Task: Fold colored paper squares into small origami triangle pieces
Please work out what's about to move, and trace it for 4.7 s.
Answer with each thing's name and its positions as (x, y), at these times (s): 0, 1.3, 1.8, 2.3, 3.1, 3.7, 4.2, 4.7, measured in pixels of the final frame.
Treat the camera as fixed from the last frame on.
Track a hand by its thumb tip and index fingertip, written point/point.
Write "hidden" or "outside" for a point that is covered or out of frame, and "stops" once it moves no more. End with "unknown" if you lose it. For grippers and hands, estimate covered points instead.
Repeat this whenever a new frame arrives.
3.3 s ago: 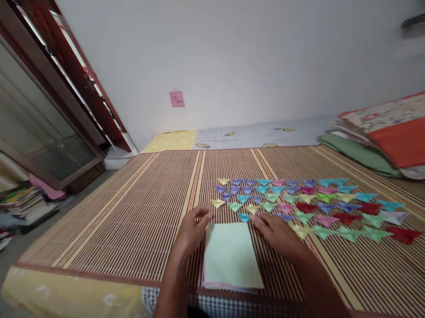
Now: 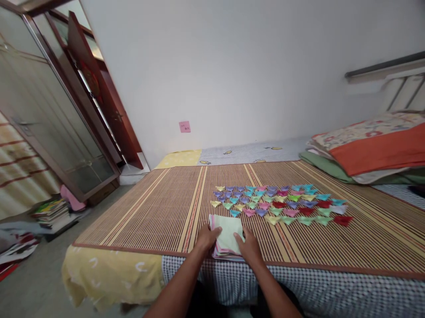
stack of colored paper squares: (227, 236) (205, 238) stops
turquoise origami piece: (235, 214) (234, 211) (233, 211) (232, 212) (233, 212) (233, 210) (230, 191) (223, 182)
right hand: (236, 232)/(237, 229) (231, 215)/(234, 212) (232, 216)/(235, 212) (232, 215)/(235, 213) (259, 238)/(259, 246) (241, 208)/(238, 212) (236, 190)/(235, 194) (224, 182)/(224, 179)

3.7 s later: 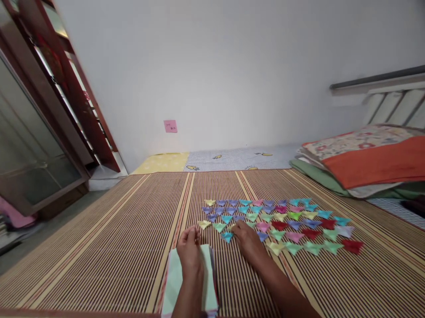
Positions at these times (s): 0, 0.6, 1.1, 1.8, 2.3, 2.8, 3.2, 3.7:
turquoise origami piece: (227, 237) (223, 211) (212, 194) (204, 198) stops
pink origami piece: (246, 237) (246, 237) (246, 237) (246, 237) (246, 237) (245, 236) (219, 194) (217, 198)
left hand: (195, 227)/(196, 228) (198, 234)/(199, 237) (203, 234)/(203, 239) stops
right hand: (236, 233)/(232, 238) (230, 209)/(229, 213) (213, 195)/(213, 191) (206, 196)/(205, 192) (253, 225)/(255, 232) (251, 233)/(254, 241) (220, 195)/(221, 191) (217, 198)/(217, 193)

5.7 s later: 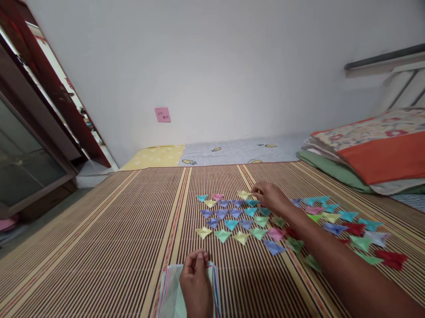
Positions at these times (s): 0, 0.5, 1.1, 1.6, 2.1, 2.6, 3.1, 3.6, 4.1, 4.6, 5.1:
pale yellow origami piece: (245, 195) (230, 195) stops
light green origami piece: (312, 262) (312, 262) (312, 262) (312, 262) (317, 263) (314, 261) (268, 198) (242, 194) stops
light green origami piece: hidden hidden (341, 260) (341, 260) (341, 260) (341, 260) (341, 260) (341, 260) (341, 260) (342, 260) (331, 235)
right hand: (253, 193)/(253, 196) (232, 193)/(233, 188) (315, 219)/(316, 225) (334, 259)/(325, 260) (335, 265)/(319, 260) (328, 264)/(326, 272) (278, 197)/(276, 202) (243, 193)/(243, 188) (299, 197)/(296, 198) (357, 257)/(347, 256) (344, 232)/(346, 241)

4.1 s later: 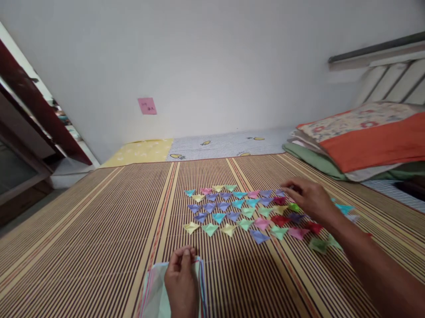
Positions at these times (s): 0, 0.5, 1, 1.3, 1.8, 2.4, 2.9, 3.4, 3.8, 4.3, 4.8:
light green origami piece: (319, 245) (321, 245) (312, 223) (253, 187) (244, 188) stops
light green origami piece: (342, 242) (342, 242) (342, 242) (342, 242) (342, 242) (342, 242) (338, 238) (262, 184) (259, 187) stops
right hand: (284, 188)/(281, 190) (334, 241)/(325, 241) (324, 220)/(325, 228) (257, 184)/(258, 182) (246, 184)/(247, 180) (371, 234)/(365, 236) (354, 238)/(349, 241) (265, 180)/(265, 177) (270, 178)/(270, 177) unknown

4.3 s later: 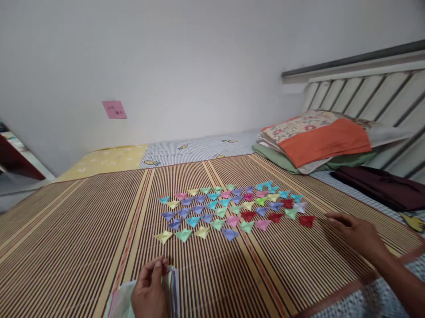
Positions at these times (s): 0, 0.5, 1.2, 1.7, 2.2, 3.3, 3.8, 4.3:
dark red origami piece: (306, 221) (306, 222) (287, 200) (244, 186) stops
lavender origami piece: (230, 234) (230, 234) (230, 234) (230, 234) (230, 234) (230, 236) (250, 206) (255, 181)

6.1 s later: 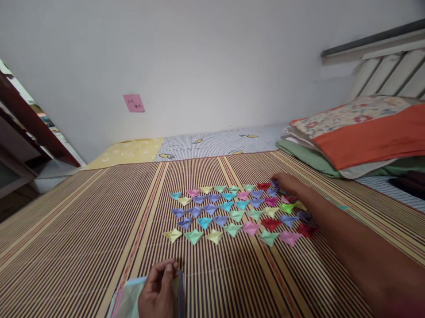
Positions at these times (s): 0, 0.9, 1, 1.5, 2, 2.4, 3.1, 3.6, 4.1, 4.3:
right hand: (269, 181)/(270, 177) (256, 175)/(254, 176) (261, 181)/(258, 182) (256, 293)/(254, 302) (297, 242)/(289, 241) (279, 232)/(276, 239) (282, 233)/(280, 240) (275, 239)/(279, 252) (275, 230)/(270, 235) (272, 229)/(270, 237)

